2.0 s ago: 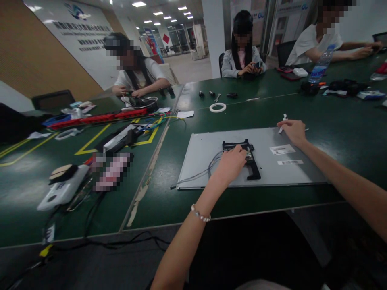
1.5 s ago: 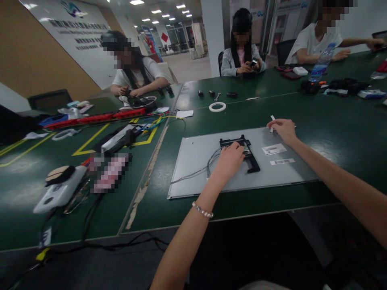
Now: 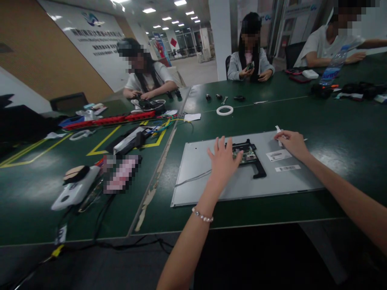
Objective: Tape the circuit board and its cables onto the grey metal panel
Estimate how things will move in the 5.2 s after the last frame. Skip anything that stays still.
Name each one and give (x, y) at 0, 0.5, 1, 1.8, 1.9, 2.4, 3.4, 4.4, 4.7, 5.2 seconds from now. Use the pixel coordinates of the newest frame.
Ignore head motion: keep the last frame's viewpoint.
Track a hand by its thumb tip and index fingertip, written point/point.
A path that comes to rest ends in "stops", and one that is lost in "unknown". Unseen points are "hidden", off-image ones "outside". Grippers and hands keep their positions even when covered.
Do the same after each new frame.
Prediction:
grey metal panel: (240, 168) (240, 167) (247, 163) (241, 163) stops
white tape strip: hidden hidden hidden (250, 138) (252, 136) (223, 153) (221, 159) stops
left hand: (240, 152)/(231, 139) (188, 154)/(184, 148) (199, 152)/(190, 143) (256, 142)/(255, 146) (255, 141)/(254, 145) (220, 146)/(218, 140) (219, 154)/(219, 145) (223, 159)/(225, 156) (224, 162)/(223, 148) (231, 167)/(223, 150)
right hand: (279, 138)/(275, 138) (281, 137)/(277, 138) (286, 133)/(281, 132) (263, 153)/(258, 154) (264, 153)/(258, 153) (279, 134)/(274, 132) (276, 137)/(272, 137) (275, 139)/(270, 139) (274, 139)/(270, 139) (277, 145)/(275, 147)

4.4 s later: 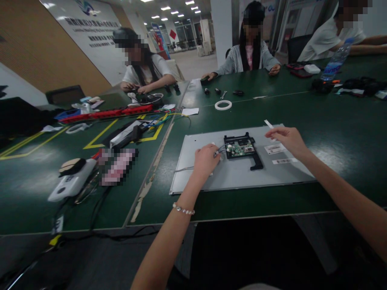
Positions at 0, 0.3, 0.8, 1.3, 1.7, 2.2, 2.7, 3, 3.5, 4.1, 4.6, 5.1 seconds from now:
white tape strip: hidden hidden hidden (271, 160) (257, 156) (249, 137) (251, 135) (249, 134) (249, 129) (250, 137) stops
left hand: (218, 154)/(221, 151) (220, 157)/(220, 144) (227, 162)/(220, 145) (256, 135)/(259, 137) (262, 148)/(261, 152) (253, 143)/(254, 137) (245, 133)/(244, 134) (238, 129)/(238, 133) (238, 134)/(238, 123) (247, 139)/(247, 133) (246, 144)/(247, 133) (246, 144)/(248, 133)
right hand: (271, 135)/(266, 135) (270, 134)/(266, 134) (273, 140)/(271, 142) (285, 149)/(292, 154) (278, 153)/(281, 159) (259, 143)/(253, 140) (261, 142)/(262, 144) (261, 140)/(261, 141) (262, 136)/(260, 134) (258, 139)/(255, 137) (258, 138)/(254, 136) (256, 137)/(254, 137)

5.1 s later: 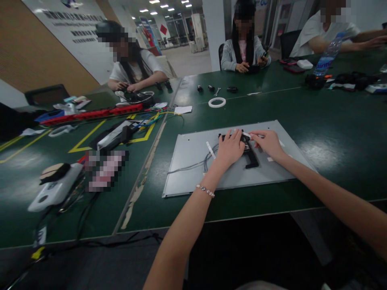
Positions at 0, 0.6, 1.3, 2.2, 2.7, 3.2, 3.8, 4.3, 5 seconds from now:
white tape strip: hidden hidden hidden hidden hidden hidden (258, 128) (250, 133) (260, 127)
left hand: (241, 143)/(242, 131) (241, 142)/(238, 131) (237, 137)/(235, 127) (240, 139)/(243, 131) (241, 139)/(242, 132) (240, 140)/(240, 134) (240, 138)/(239, 138) (246, 139)/(240, 136) (248, 137)/(239, 133)
right hand: (251, 135)/(249, 134) (253, 137)/(250, 135) (252, 131)/(248, 130) (251, 135)/(248, 133) (253, 137)/(247, 134) (253, 141)/(247, 137) (257, 142)/(251, 140) (256, 149)/(256, 150) (270, 137)/(264, 140)

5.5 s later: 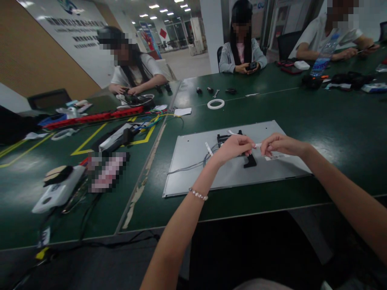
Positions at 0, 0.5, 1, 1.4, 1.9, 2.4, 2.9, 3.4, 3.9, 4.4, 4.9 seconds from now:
grey metal panel: (229, 156) (229, 156) (229, 156) (229, 156) (229, 156) (229, 156) (229, 156) (229, 156) (231, 156) (238, 151) (242, 150)
white tape strip: (257, 146) (252, 150) (250, 154) stops
left hand: (257, 145)/(255, 151) (248, 152)/(246, 157) (244, 158)/(243, 163) (242, 156)/(243, 162) (246, 157)/(242, 161) (245, 157)/(241, 159) (237, 160)/(235, 160) (238, 163)/(235, 170) (237, 156)/(233, 164) (222, 140)/(222, 147) (216, 135)/(215, 141)
right hand: (267, 150)/(262, 155) (258, 149)/(258, 150) (255, 156)/(260, 157) (256, 153)/(260, 155) (255, 155)/(262, 157) (257, 155)/(264, 156) (260, 153)/(266, 154) (261, 153)/(267, 154) (258, 146)/(253, 136) (262, 140)/(259, 131) (244, 179)/(230, 162)

